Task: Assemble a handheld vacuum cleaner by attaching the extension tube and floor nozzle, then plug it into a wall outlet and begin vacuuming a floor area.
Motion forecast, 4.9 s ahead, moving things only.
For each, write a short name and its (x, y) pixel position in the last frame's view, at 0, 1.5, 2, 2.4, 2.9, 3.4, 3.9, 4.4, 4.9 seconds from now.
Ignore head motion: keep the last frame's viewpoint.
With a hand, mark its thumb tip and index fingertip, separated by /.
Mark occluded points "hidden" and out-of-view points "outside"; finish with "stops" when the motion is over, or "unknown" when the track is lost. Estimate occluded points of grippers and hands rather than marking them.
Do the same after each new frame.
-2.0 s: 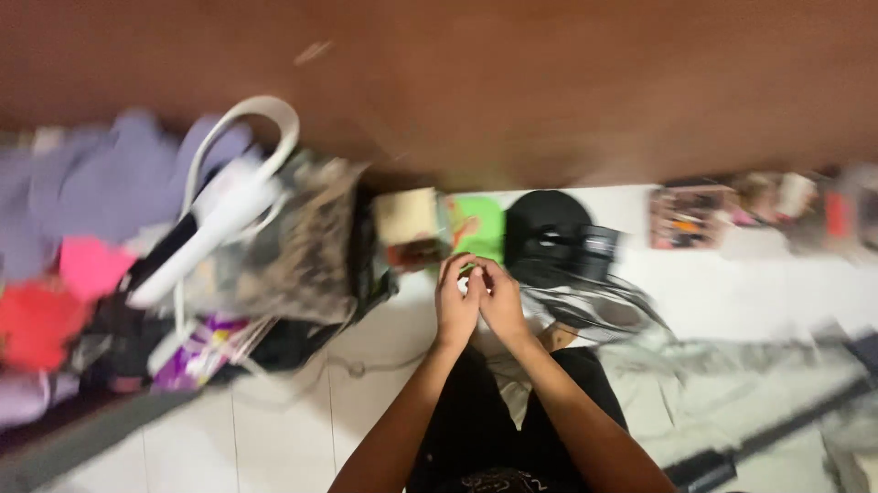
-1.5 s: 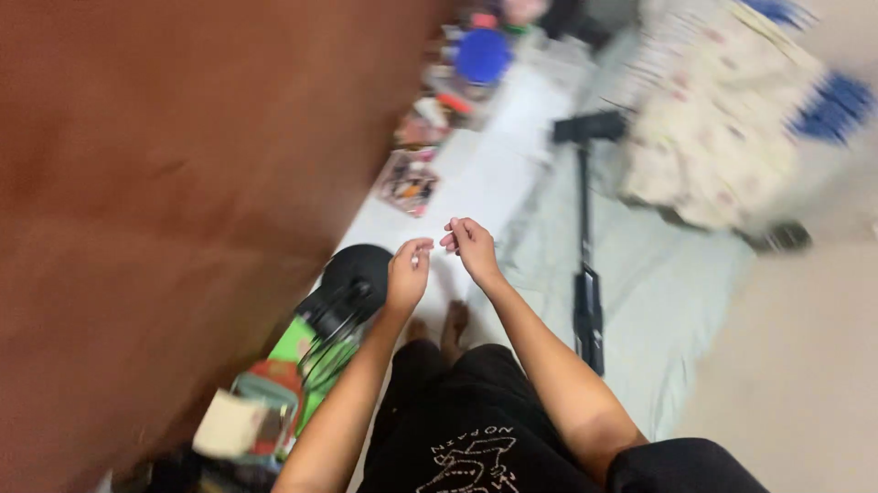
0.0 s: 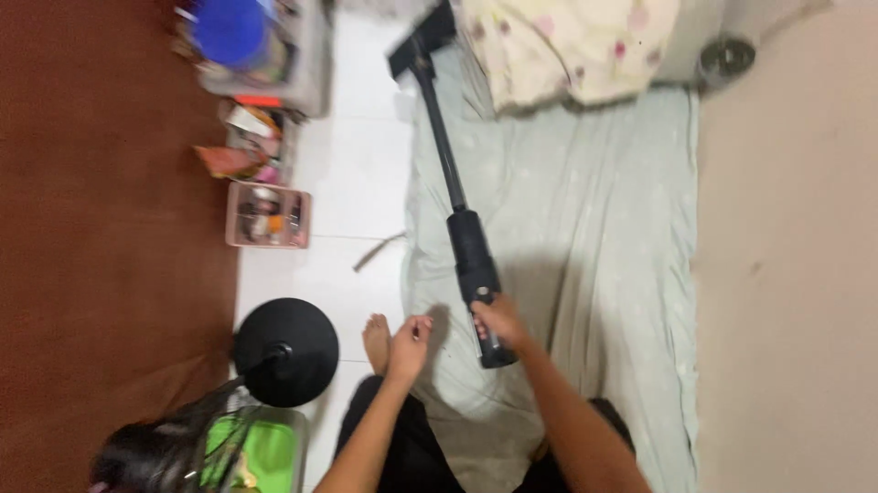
black corded stick vacuum cleaner: (462, 219) (359, 239) (336, 236) (306, 200) (337, 150) (353, 75) (366, 52) (345, 90) (358, 45)
left hand: (426, 322)/(430, 326) (353, 386)/(354, 395) (315, 397)/(311, 400) (210, 305)/(221, 291) (303, 328)/(315, 315) (335, 247)/(341, 250) (276, 210)/(283, 215) (280, 177)/(290, 184) (277, 185)/(287, 191)
right hand: (474, 306)/(476, 312) (364, 258)/(360, 282) (345, 266)/(341, 292) (316, 238)/(317, 246) (336, 200)/(346, 208) (352, 119)/(364, 128) (371, 95)/(380, 103) (352, 147)/(366, 146) (357, 75)/(367, 96)

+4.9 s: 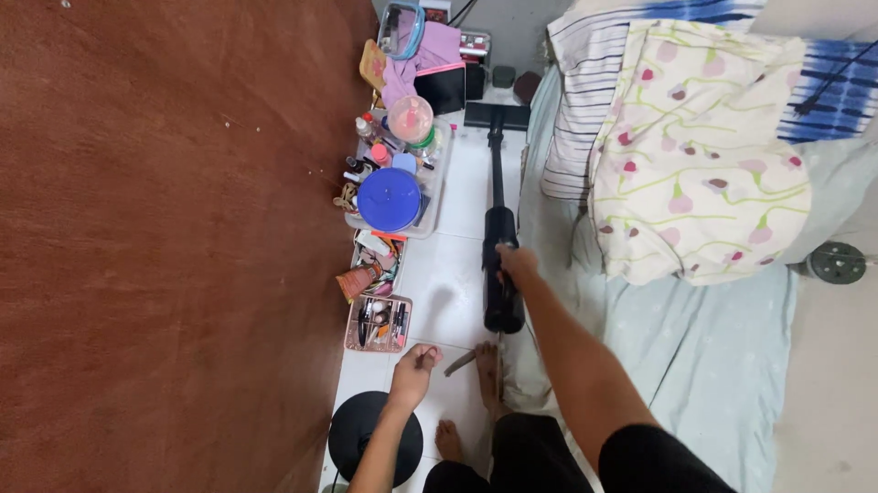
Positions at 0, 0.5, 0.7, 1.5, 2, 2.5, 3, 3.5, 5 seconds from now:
black corded stick vacuum cleaner: (499, 219) (493, 265) (489, 284) (501, 299) (551, 356) (563, 361) (497, 217) stops
left hand: (433, 353)/(437, 354) (434, 364)/(438, 366) (436, 382)/(441, 383) (425, 451)/(433, 451) (503, 466)/(504, 468) (510, 485)/(508, 478) (424, 397)/(425, 388) (423, 263)/(425, 263) (466, 116)/(471, 103)
right hand: (496, 245)/(502, 263) (491, 310)/(498, 331) (498, 328)/(492, 349) (499, 409)/(510, 421) (584, 486)/(595, 487) (602, 479)/(620, 469) (526, 359)/(533, 343) (496, 232)/(498, 226) (487, 106)/(489, 101)

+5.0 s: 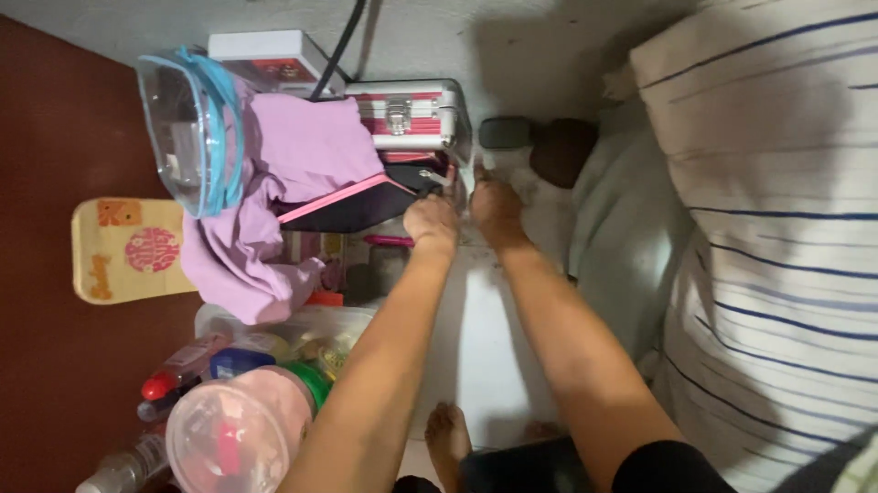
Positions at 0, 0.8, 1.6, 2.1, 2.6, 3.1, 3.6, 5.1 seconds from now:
black corded stick vacuum cleaner: (528, 468) (528, 468) (528, 468) (528, 468) (528, 468) (528, 468) outside outside
left hand: (441, 207)/(447, 178) (462, 253)/(454, 246) outside outside outside outside outside outside
right hand: (477, 181)/(479, 166) (490, 188)/(484, 188) (498, 439)/(507, 376) outside outside outside outside outside

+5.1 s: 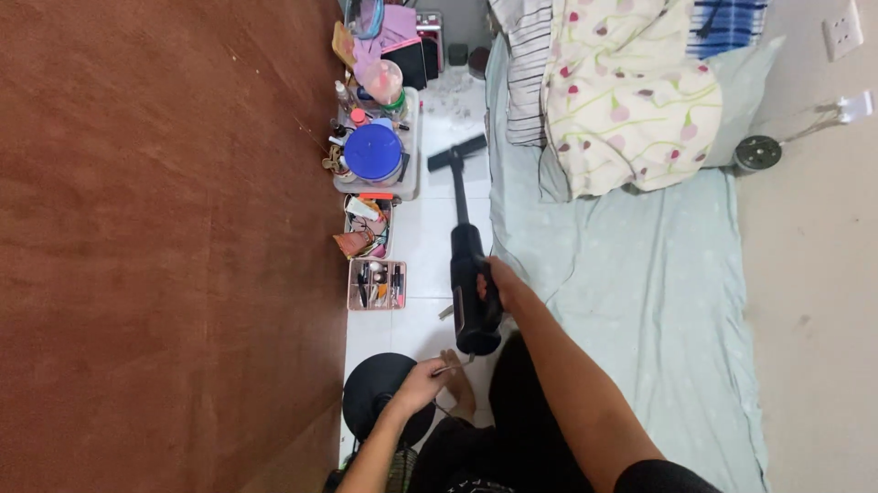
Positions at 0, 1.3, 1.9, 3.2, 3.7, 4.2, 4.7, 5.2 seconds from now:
black corded stick vacuum cleaner: (465, 238) (469, 167) (452, 176) (455, 335) (431, 322) (435, 319) (445, 349) (463, 382)
left hand: (452, 374)/(454, 374) (466, 297)/(463, 297) (464, 308)/(459, 311) (442, 385)/(441, 379) (420, 434)/(422, 426) (431, 431)/(431, 424) (434, 418)/(433, 411) (429, 435)/(430, 427)
right hand: (482, 257)/(484, 274) (468, 196)/(472, 206) (456, 198)/(459, 214) (463, 373)/(469, 394) (429, 349)/(432, 365) (434, 343)/(442, 367) (458, 378)/(464, 379) (473, 410)/(478, 427)

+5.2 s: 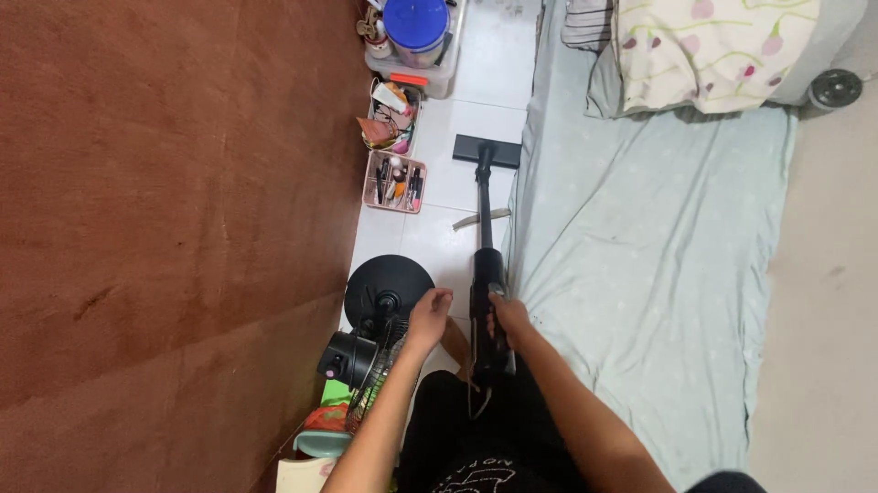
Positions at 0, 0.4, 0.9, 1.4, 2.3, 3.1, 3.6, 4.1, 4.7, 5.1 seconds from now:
black corded stick vacuum cleaner: (487, 257) (484, 206) (481, 230) (507, 233) (516, 334) (538, 358) (548, 387) (562, 362) (517, 228) (525, 209)
black pedestal fan: (365, 349) (365, 349) (365, 349) (365, 349) (393, 371) (448, 416) (472, 455) (486, 309) (536, 133) (532, 130)
left hand: (449, 296)/(451, 292) (451, 290)/(453, 286) (461, 284)/(460, 279) (500, 296)/(495, 294) (452, 413)/(394, 414) (519, 490)/(453, 482) outside (582, 362)/(523, 330) (609, 152)/(567, 118) (615, 126)/(558, 93)
right hand: (490, 291)/(491, 307) (485, 230)/(483, 256) (486, 255)/(491, 272) (518, 259)/(520, 278) (535, 344)/(539, 362) (558, 355)/(574, 378) (563, 393)/(577, 411) (572, 380)/(585, 400) (575, 356)/(562, 375) (592, 319)/(571, 338)

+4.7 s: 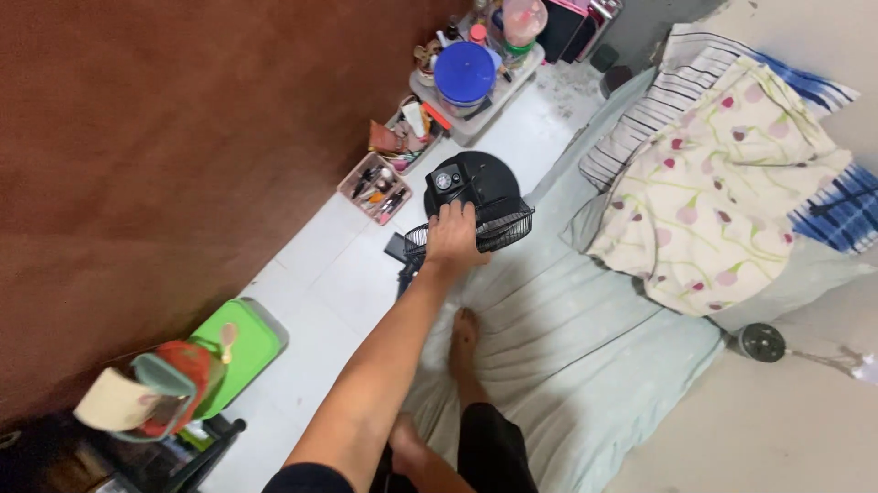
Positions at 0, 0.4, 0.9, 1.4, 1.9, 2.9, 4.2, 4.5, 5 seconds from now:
black corded stick vacuum cleaner: (407, 274) (420, 263) (409, 350) (304, 418) (320, 396) (367, 317) (321, 378) (296, 378) (328, 369)
left hand: (485, 258)/(469, 212) (509, 241)/(482, 188) (412, 293)/(395, 281) outside outside (317, 433)/(320, 435) (311, 476)/(313, 473) (277, 480)/(281, 480) outside
right hand: (380, 404)/(359, 413) (408, 382)/(383, 387) (417, 313)/(414, 322) (325, 431)/(329, 452) (332, 401)/(343, 428) (390, 321)/(415, 337) (356, 393)/(374, 404) (323, 391)/(340, 406) (356, 384)/(371, 397)

